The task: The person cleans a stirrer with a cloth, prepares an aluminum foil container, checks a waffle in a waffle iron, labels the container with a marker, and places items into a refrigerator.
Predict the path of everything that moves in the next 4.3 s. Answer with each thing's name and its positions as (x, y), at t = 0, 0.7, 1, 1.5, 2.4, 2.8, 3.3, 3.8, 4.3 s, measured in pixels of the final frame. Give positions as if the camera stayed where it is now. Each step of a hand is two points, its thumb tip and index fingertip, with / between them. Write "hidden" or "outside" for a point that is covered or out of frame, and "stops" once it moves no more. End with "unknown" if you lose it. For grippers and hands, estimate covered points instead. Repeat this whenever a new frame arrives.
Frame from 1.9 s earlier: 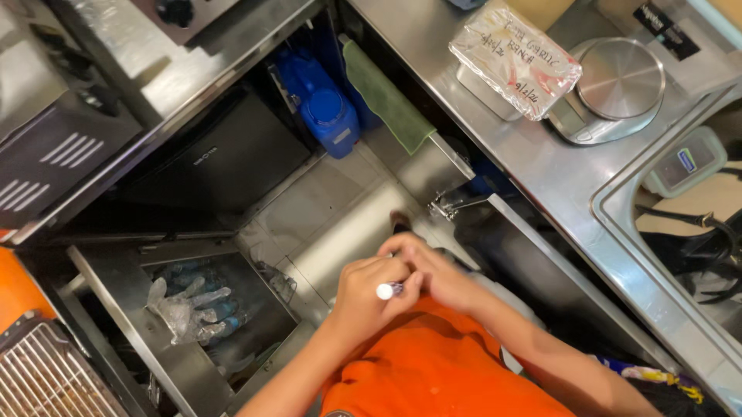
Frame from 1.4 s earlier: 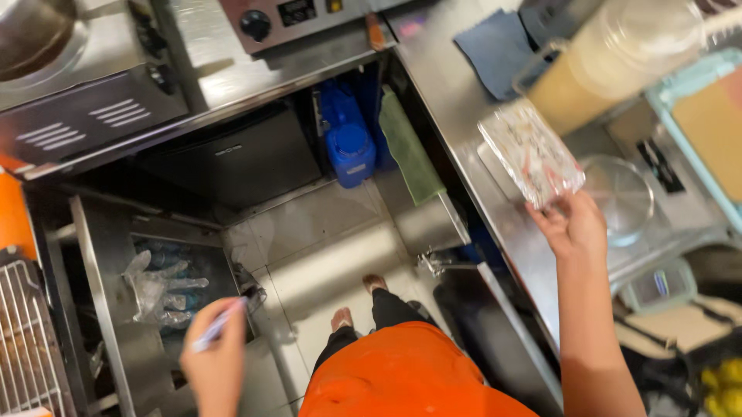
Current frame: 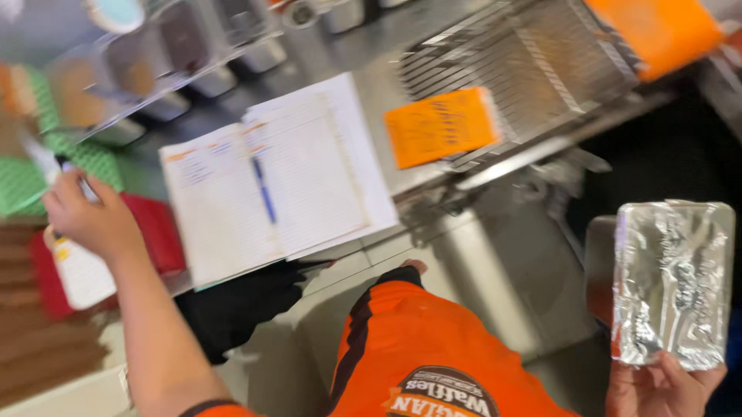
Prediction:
foil-covered metal container: (670, 284) (405, 153) (511, 171) outside outside outside outside (706, 211) (602, 219)
black mini fridge door: (661, 151) (661, 151) (661, 151) (661, 151) (656, 200) (654, 222) (628, 302) (606, 335) (606, 335)
left hand: (90, 193)/(81, 184) (132, 129)/(135, 123) (404, 109)/(423, 125) (683, 156)/(699, 139) (696, 186)/(705, 171) (677, 206)/(698, 194) (668, 320)/(691, 306) (558, 213)/(556, 219) (579, 189)/(579, 192)
right hand: (677, 352)/(713, 336) (470, 220)/(485, 184) (516, 264)/(531, 235) (652, 411)/(681, 409) (675, 409)/(695, 409) (677, 402)/(694, 400) (665, 362)/(681, 362) (618, 259)/(633, 258) (579, 246)/(592, 243)

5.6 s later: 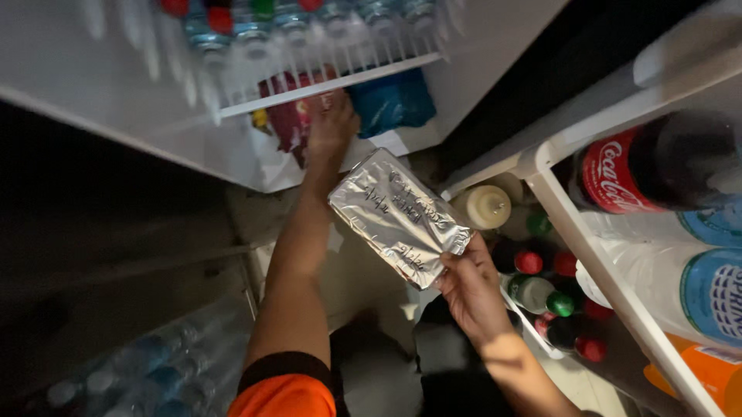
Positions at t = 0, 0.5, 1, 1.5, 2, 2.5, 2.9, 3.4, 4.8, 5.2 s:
foil-covered metal container: (399, 217) (430, 226) (430, 231) (430, 229) (426, 221) (420, 218) (385, 155) (384, 100) (375, 84) (375, 84)
red chicken ham packet: (293, 107) (266, 108) (270, 114) (281, 119) stops
blue plastic food bag: (392, 101) (392, 101) (392, 101) (392, 100) (393, 96) (387, 117) (314, 222) (275, 242) (292, 141) (267, 112)
left hand: (356, 121)/(349, 101) (318, 130)/(321, 113) (315, 119)/(315, 90) (381, 102)/(347, 110) (384, 94)/(351, 90) (380, 126)/(358, 110) (309, 228)/(292, 219) (271, 246)/(254, 241) (275, 136)/(234, 121) (307, 153)/(280, 119)
right hand: (447, 257)/(447, 220) (475, 265)/(476, 233) (476, 271)/(478, 237) (479, 272)/(479, 235) (473, 266)/(474, 232) (468, 260)/(471, 226) (418, 195)/(423, 180) (372, 139)/(379, 131) (317, 138)/(336, 106) (306, 105)/(315, 81)

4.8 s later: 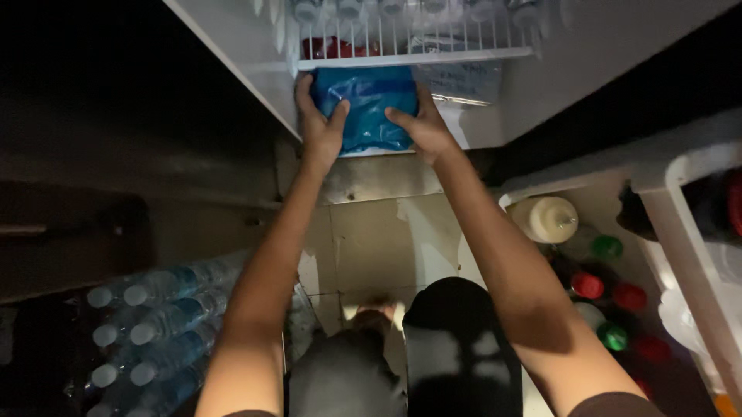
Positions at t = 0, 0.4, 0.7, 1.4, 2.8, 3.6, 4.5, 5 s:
blue plastic food bag: (365, 108) (347, 74) (343, 60) (349, 62) (377, 78) hidden hidden hidden
left hand: (343, 101)/(307, 77) (370, 125)/(353, 84) (351, 98)/(356, 65) (373, 104)/(388, 62) unknown
right hand: (386, 112)/(410, 83) (382, 75)/(394, 53) (386, 86)/(380, 71) (455, 114)/(446, 115) outside unknown

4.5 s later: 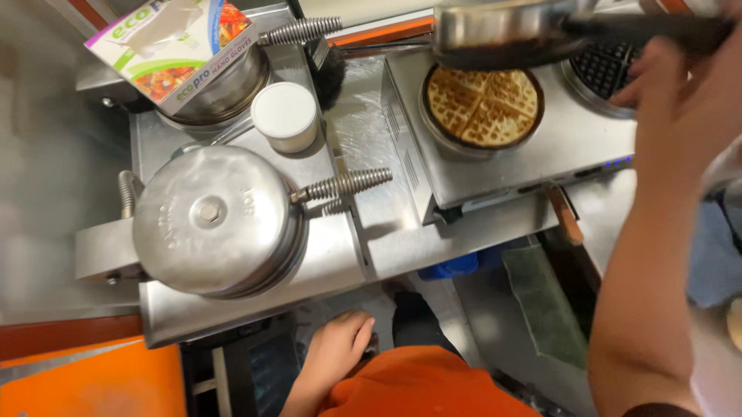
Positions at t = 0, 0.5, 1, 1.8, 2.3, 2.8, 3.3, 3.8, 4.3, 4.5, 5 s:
left hand: (369, 323)/(364, 325) (358, 321)/(357, 321) outside outside outside outside outside outside outside outside outside

